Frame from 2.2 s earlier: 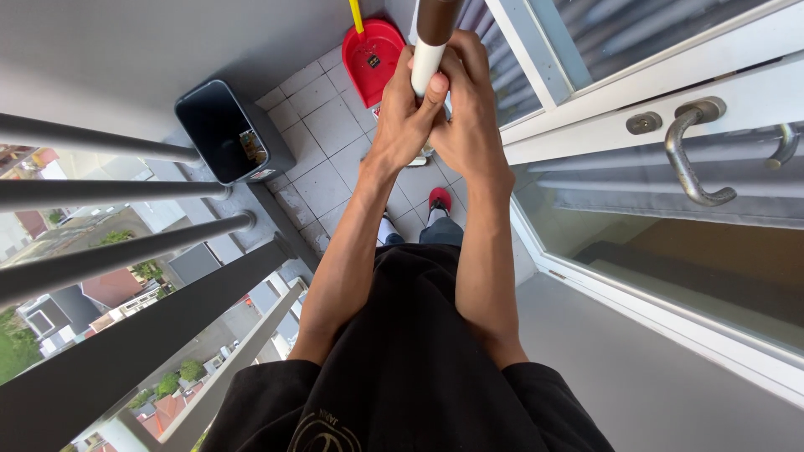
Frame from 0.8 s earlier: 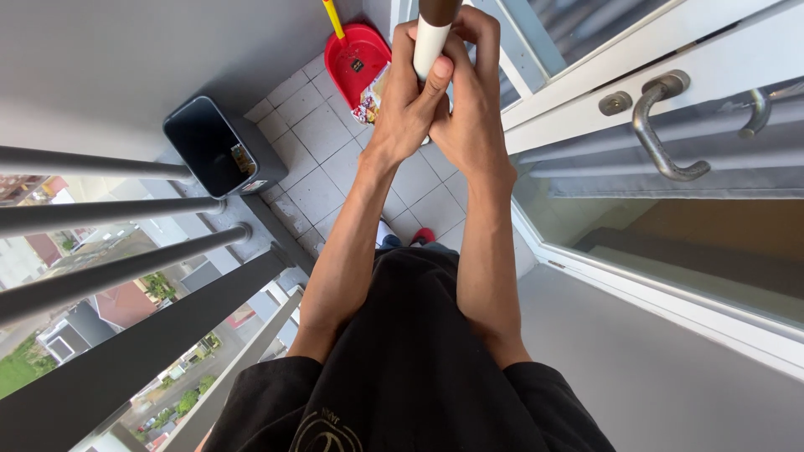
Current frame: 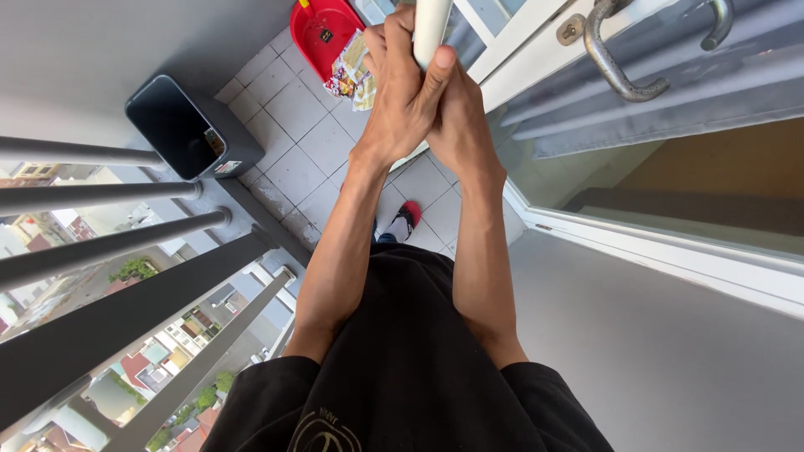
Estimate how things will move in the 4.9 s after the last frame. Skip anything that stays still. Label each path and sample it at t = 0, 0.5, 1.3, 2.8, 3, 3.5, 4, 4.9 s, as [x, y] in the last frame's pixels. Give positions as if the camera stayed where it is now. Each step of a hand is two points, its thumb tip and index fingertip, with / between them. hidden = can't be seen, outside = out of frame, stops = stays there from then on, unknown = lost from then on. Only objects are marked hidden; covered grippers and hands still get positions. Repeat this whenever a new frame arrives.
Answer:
white broom with brown tip: [430, 35] [394, 4] outside outside [422, 32] [464, 88] [481, 86] [421, 4]
left hand: [454, 57]/[432, 14] outside outside outside [419, 26]/[430, 11] [473, 98]/[487, 70] [497, 100]/[511, 66] outside
right hand: [409, 84]/[422, 52] [411, 73]/[402, 22] outside [371, 67]/[429, 16] [407, 102]/[465, 53] [448, 139]/[487, 93] [459, 133]/[495, 86] [415, 75]/[427, 26]

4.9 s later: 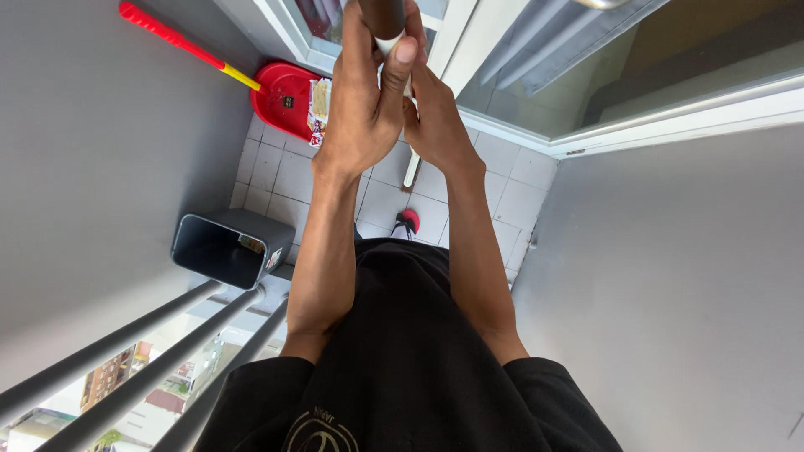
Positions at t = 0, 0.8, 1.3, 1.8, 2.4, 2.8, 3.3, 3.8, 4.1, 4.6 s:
white broom with brown tip: [388, 45] [292, 4] outside outside outside outside outside outside outside outside
crumpled snack wrappers: [319, 110] [319, 110] [319, 110] [319, 110] [319, 110] [319, 110] [319, 110] [288, 94] [229, 64] [210, 59]
left hand: [411, 46]/[401, 14] outside outside outside outside outside outside outside outside outside
right hand: [405, 101]/[395, 55] [308, 65]/[322, 13] [264, 47]/[283, 5] [244, 44]/[251, 23] [231, 51]/outside [255, 60]/outside [270, 53]/[265, 11] [245, 41]/outside [222, 22]/outside [200, 20]/[205, 8]

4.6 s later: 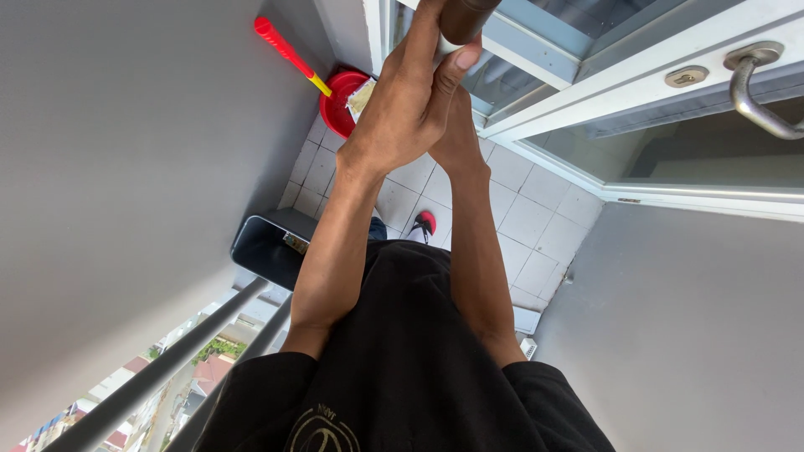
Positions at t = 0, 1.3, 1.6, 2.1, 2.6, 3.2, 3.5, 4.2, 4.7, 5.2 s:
white broom with brown tip: [448, 46] [452, 42] [452, 47] [448, 43] [438, 25] [430, 16] [443, 21] [440, 18] [429, 20] outside
left hand: [467, 66]/outside [475, 60]/[464, 11] [475, 63]/[466, 4] [469, 58]/outside [454, 40]/outside [444, 28]/outside [456, 35]/outside [457, 37]/outside [446, 27]/outside [423, 4]/outside
right hand: [408, 91]/[410, 77] [424, 99]/[431, 72] [444, 109]/[455, 47] [430, 96]/[439, 61] [410, 80]/[419, 58] [394, 74]/[401, 57] [395, 85]/[402, 76] [405, 85]/[412, 67] [431, 93]/[441, 21] [401, 71]/[417, 8]

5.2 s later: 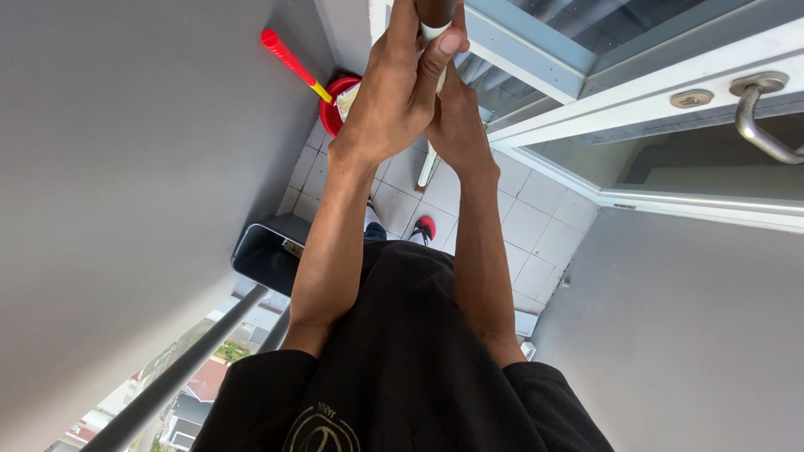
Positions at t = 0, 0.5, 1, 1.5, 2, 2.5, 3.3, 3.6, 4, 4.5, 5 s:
white broom with brown tip: [433, 33] [412, 5] outside outside outside outside [420, 65] [403, 107] [374, 157] [295, 188] [236, 205]
crumpled snack wrappers: [347, 102] [354, 123] [361, 143] [354, 140] hidden hidden hidden hidden hidden [348, 135] [348, 135]
left hand: [454, 46]/outside [429, 14]/outside outside outside outside outside [452, 94]/[412, 57] [433, 137]/[400, 108] [398, 191]/[371, 167] [319, 220]/[291, 205] [255, 233]/[228, 221]
right hand: [418, 96]/[437, 37] [387, 72]/[394, 40] [365, 59]/[374, 31] [358, 52]/[367, 32] [350, 55]/[353, 39] [361, 67]/[363, 47] [410, 114]/[402, 85] [399, 148]/[392, 128] [384, 189]/[370, 166] [335, 214]/[299, 197] [267, 220]/[230, 213]

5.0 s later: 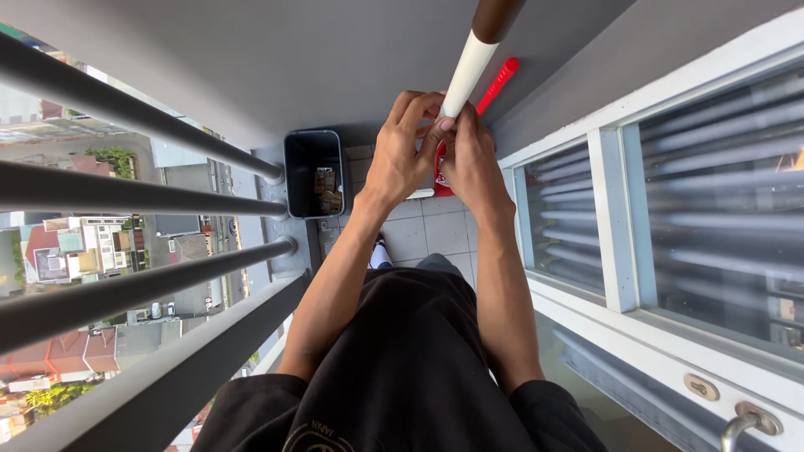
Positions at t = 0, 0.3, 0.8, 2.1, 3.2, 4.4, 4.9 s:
white broom with brown tip: [456, 98] [448, 81] [442, 44] outside [391, 36] stops
left hand: [453, 122]/[447, 97] [443, 97]/[439, 77] [438, 57]/[433, 39] [408, 8]/outside [430, 106]/[426, 85] [523, 105]/[516, 80] [514, 99]/[504, 74]
right hand: [445, 129]/[445, 97] [439, 113]/[442, 72] [435, 88]/[434, 35] [410, 19]/outside [457, 97]/[470, 70] [537, 98]/[553, 70] [519, 88]/[533, 65]

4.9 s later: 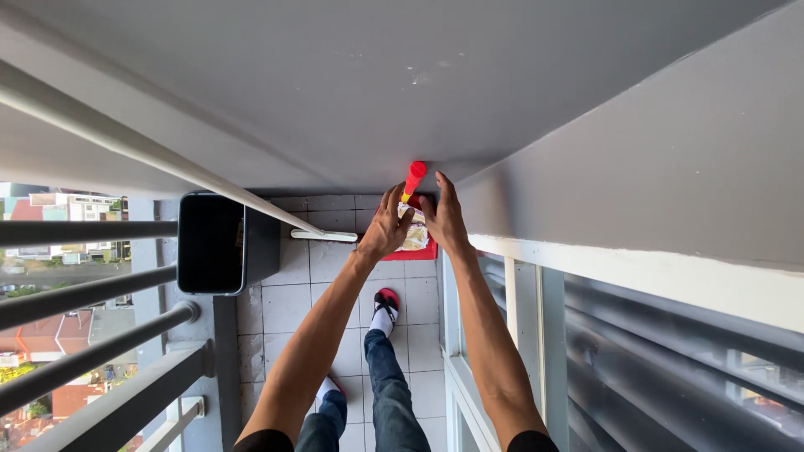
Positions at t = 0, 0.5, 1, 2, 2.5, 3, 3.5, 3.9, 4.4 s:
red long-handled dustpan: [413, 226] [408, 225] [406, 227] [375, 277] [329, 360] [271, 448] outside outside outside
crumpled snack wrappers: [413, 234] [413, 234] [403, 242] [373, 293] [330, 371] outside outside outside outside
left hand: [412, 210]/[402, 180] [403, 206]/[406, 172] [403, 209]/[406, 176] [363, 248]/[365, 219] [305, 319]/[289, 289] [221, 414]/[193, 397] outside outside outside
right hand: [421, 197]/[440, 171] [412, 192]/[420, 169] [409, 186]/[421, 176] [367, 233]/[379, 214] [302, 306]/[307, 282] [199, 423]/[196, 395] outside outside outside

